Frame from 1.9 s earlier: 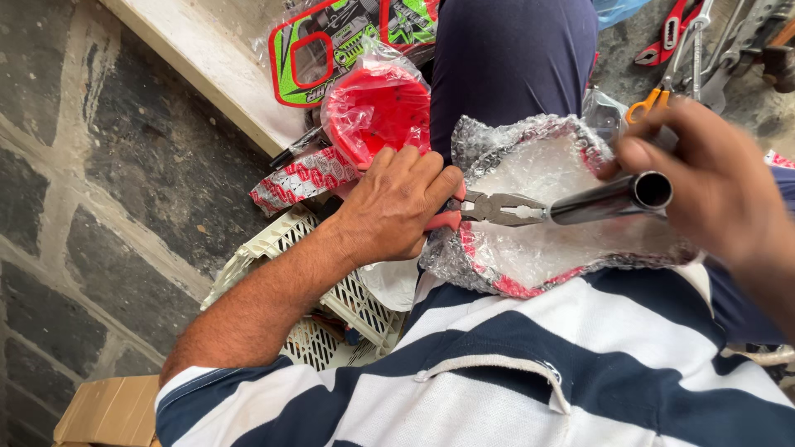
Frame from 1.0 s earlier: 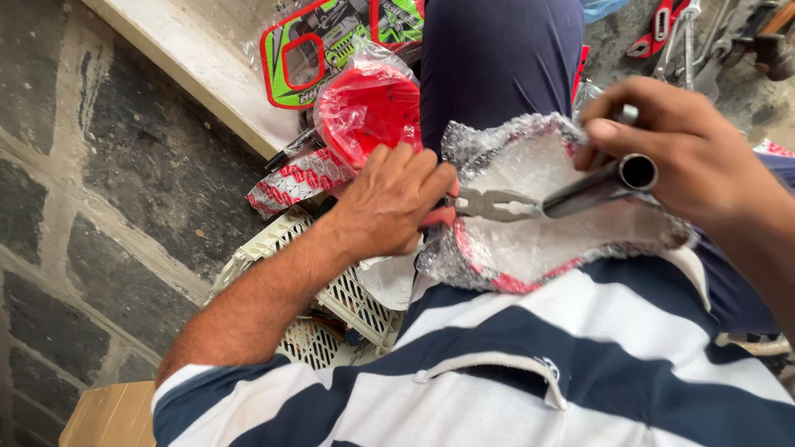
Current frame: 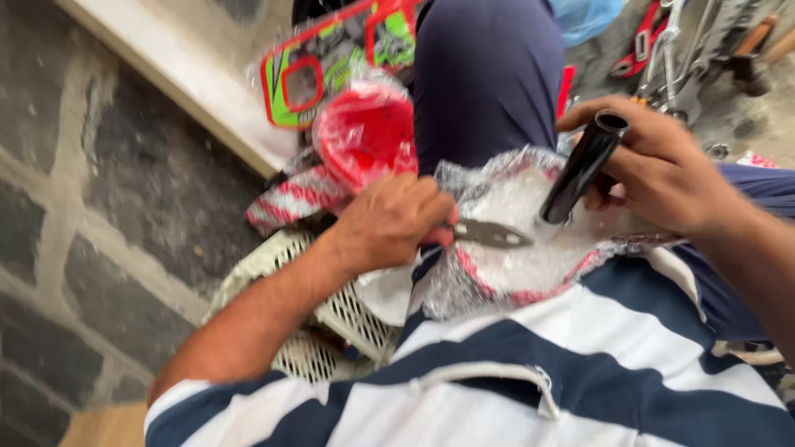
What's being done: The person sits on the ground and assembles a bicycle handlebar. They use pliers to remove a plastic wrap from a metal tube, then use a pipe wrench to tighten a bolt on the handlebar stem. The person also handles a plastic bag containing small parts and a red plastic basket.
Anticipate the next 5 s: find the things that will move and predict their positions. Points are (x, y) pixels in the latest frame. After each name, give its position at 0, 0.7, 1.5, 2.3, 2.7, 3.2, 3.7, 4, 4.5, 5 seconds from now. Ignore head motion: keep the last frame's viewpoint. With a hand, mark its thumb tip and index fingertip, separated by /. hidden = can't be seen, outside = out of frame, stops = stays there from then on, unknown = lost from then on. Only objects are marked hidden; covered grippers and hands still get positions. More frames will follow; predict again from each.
pink-handled combination pliers: (462, 230) (457, 203) (466, 210) (466, 212) (465, 215) (458, 218) (451, 146) (512, 156) (501, 156) (583, 122)
bubble-wrapped bicycle seat with black post: (540, 223) (537, 202) (538, 206) (537, 209) (534, 214) (533, 224) (520, 237) (509, 259) (436, 133) (435, 145)
small steel spanner: (617, 213) (662, 184) (649, 188) (588, 255) (648, 258) (628, 179) (604, 219) (565, 224) (770, 163) hidden
left hand: (451, 238)/(442, 216) (441, 221)/(430, 188) (457, 222)/(440, 182) (458, 228)/(446, 188) (455, 226)/(448, 197) (446, 230)/(442, 204) (484, 223)/(490, 164) (539, 228)/(542, 161) (495, 156)/(483, 128) (491, 175)/(461, 82)
right hand: (591, 145)/(567, 130) (630, 202)/(624, 169) (610, 202)/(604, 161) (585, 300)/(598, 271) (600, 257)/(609, 236) (620, 180)/(604, 169) (583, 217)/(584, 188) (556, 233)/(553, 205) (687, 174)/(676, 93) (624, 106)/(594, 97)

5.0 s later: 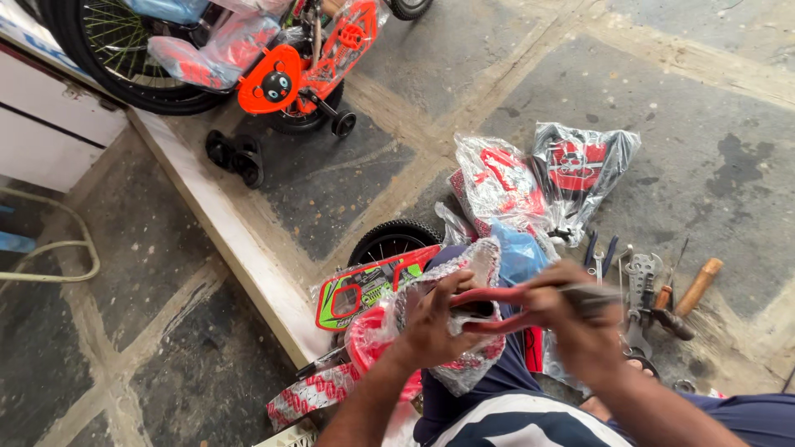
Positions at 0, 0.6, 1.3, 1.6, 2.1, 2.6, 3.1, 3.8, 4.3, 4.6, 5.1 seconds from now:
pink-handled combination pliers: (534, 304) (617, 330) (536, 331) (478, 309) (482, 307) (489, 301) (515, 299) (610, 294) (597, 305) (578, 303) (578, 296)
bubble-wrapped bicycle seat with black post: (453, 310) (462, 278) (487, 272) (491, 266) (497, 262) (501, 265) (483, 268) (479, 267) (459, 267) (458, 260) (456, 256)
left hand: (488, 336)/(471, 278) (455, 278)/(438, 243) (473, 279)/(464, 232) (469, 267)/(477, 231) (472, 263)/(482, 233) (472, 263)/(480, 235) (444, 336)/(424, 307) (465, 254)/(456, 234) (465, 280)/(442, 255) (465, 279)/(439, 256) (459, 276)/(432, 250)
right hand: (543, 292)/(532, 288) (617, 319)/(605, 316) (559, 401)/(540, 385) (516, 379)/(483, 372) (524, 363)/(499, 364) (518, 355)/(508, 364) (505, 356)/(497, 365) (598, 368)/(561, 358) (582, 329)/(591, 333) (562, 325)/(582, 325) (613, 329)/(625, 329)

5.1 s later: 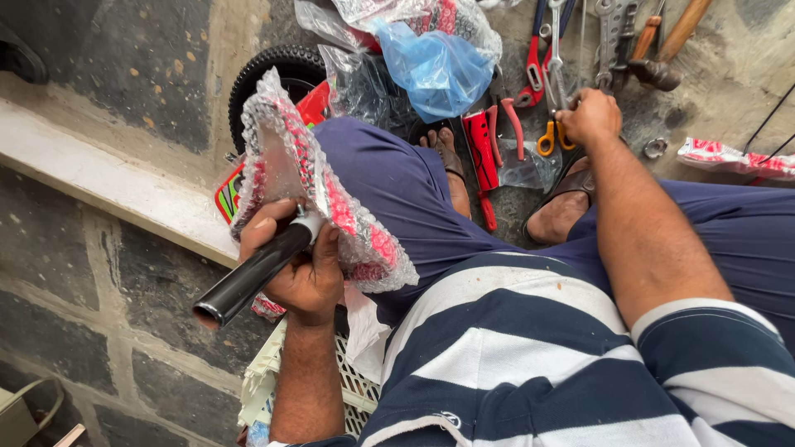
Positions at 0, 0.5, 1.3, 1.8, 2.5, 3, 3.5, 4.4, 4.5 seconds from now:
bubble-wrapped bicycle seat with black post: (313, 205) (329, 214) (312, 210) (263, 234) (297, 219) (295, 220) (295, 222) (287, 232) (288, 235)
left hand: (332, 230)/(271, 223) (344, 238)/(282, 223) (326, 236)/(266, 213) (282, 252)/(231, 254) (313, 247)/(247, 245) (314, 232)/(250, 235) (315, 233)/(249, 236) (311, 238)/(243, 248) (309, 241)/(240, 249)
right hand: (556, 115)/(570, 107) (688, 65)/(699, 49) (588, 241)/(598, 238) (606, 120)/(624, 108) (545, 130)/(544, 123) (564, 89)/(574, 83) (583, 78)/(597, 64) (512, 103)/(522, 86) (508, 110)/(512, 88)

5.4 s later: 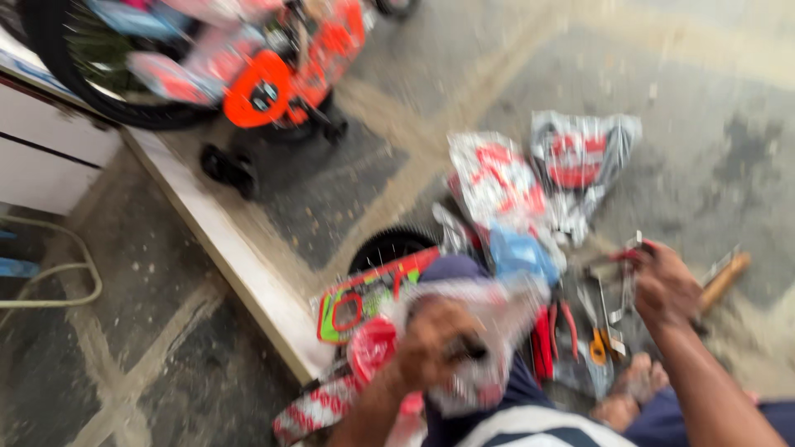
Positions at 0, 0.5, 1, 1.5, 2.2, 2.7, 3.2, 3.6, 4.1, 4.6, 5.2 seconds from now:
bubble-wrapped bicycle seat with black post: (472, 338) (478, 383) (434, 406) (434, 406) (455, 355) (479, 335) (460, 367) (464, 371) (464, 369) (470, 367) (474, 368)
red and blue water pump pliers: (617, 258) (489, 292) (444, 363) (407, 320) (401, 330) (412, 326) (418, 322) (417, 329) (420, 330) (421, 339) (422, 340)
left hand: (471, 354)/(477, 328) (500, 431)/(503, 401) (456, 377)/(465, 334) (402, 316)/(411, 291) (334, 278)/(347, 262) (370, 280)/(365, 269) (375, 279)/(369, 239) (373, 287)/(364, 243) (365, 296)/(352, 258) (364, 305)/(346, 266) (364, 305)/(350, 268)
right hand: (638, 253)/(637, 247) (556, 297)/(540, 282) (484, 381)/(469, 354) (474, 321)/(456, 299) (493, 376)/(485, 348) (574, 416)/(535, 390) (541, 397)/(516, 361) (542, 399)/(514, 360) (543, 398)/(515, 357) (543, 397)/(515, 356) (545, 402)/(518, 362)

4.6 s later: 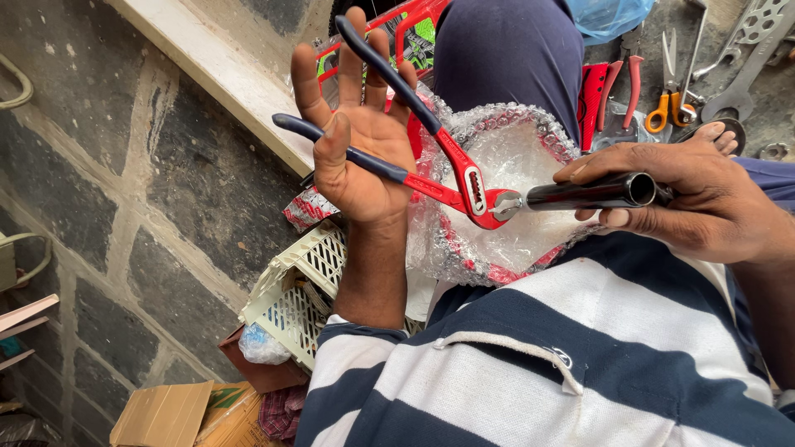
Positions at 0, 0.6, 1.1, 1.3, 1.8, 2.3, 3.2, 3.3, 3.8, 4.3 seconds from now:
bubble-wrapped bicycle seat with black post: (512, 196) (516, 198) (512, 201) (516, 201) (531, 199) (527, 202) (519, 207) (521, 209) (523, 206) (522, 212)
red and blue water pump pliers: (435, 164) (436, 166) (433, 167) (434, 166) (437, 167) (433, 172) (432, 176) (435, 175) (427, 175) (428, 179)
small steel spanner: hidden hidden hidden hidden hidden (683, 184) (600, 161) (563, 136) (643, 227) (632, 247)
left hand: (345, 121)/(304, 58) (344, 123)/(313, 62) (336, 121)/(338, 47) (346, 121)/(348, 41) (366, 126)/(351, 46) (367, 130)/(345, 51) (369, 140)/(348, 62) (373, 141)/(351, 63) (360, 140)/(347, 62) (361, 141)/(349, 64)
right hand: (602, 222)/(568, 174) (603, 229)/(571, 182) (601, 231)/(567, 189) (600, 234)/(566, 192) (726, 138)/(705, 129) (702, 170)/(696, 152) (573, 177)/(555, 160) (552, 158)/(532, 148) (617, 235)/(616, 214) (608, 245)/(615, 224)

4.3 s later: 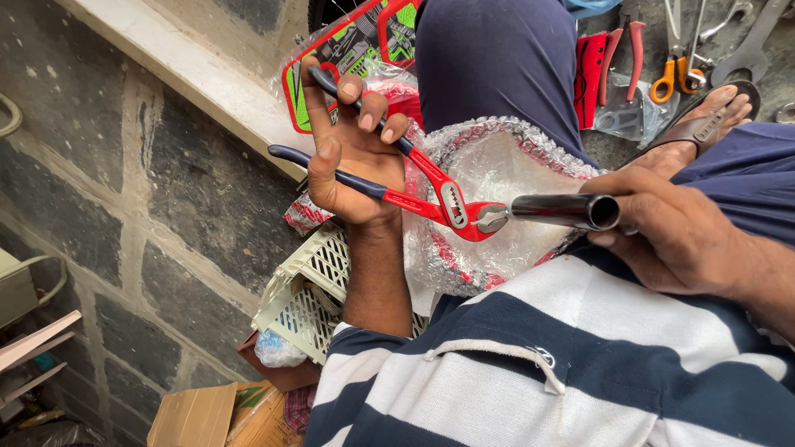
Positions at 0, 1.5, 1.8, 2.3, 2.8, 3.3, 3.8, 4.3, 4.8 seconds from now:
bubble-wrapped bicycle seat with black post: (503, 207) (508, 210) (503, 213) (493, 221) outside (722, 1) stops
red and blue water pump pliers: (405, 180) (411, 184) (411, 188) (408, 191) (378, 139) (677, 31) (618, 82) (622, 71) (614, 65)
small steel spanner: (621, 231) (646, 216) (629, 185) hidden hidden hidden hidden hidden hidden
left hand: (330, 150)/(310, 68) (341, 159)/(312, 75) (339, 164)/(312, 79) (311, 158)/(312, 75) (234, 137)/(252, 81) outside outside outside outside
right hand: (597, 230)/(602, 209) (603, 217)/(613, 193) (628, 203)/(603, 174) (541, 264)/(529, 214) outside outside (592, 99)/(619, 105) (600, 113)/(614, 90) (610, 122)/(624, 84)

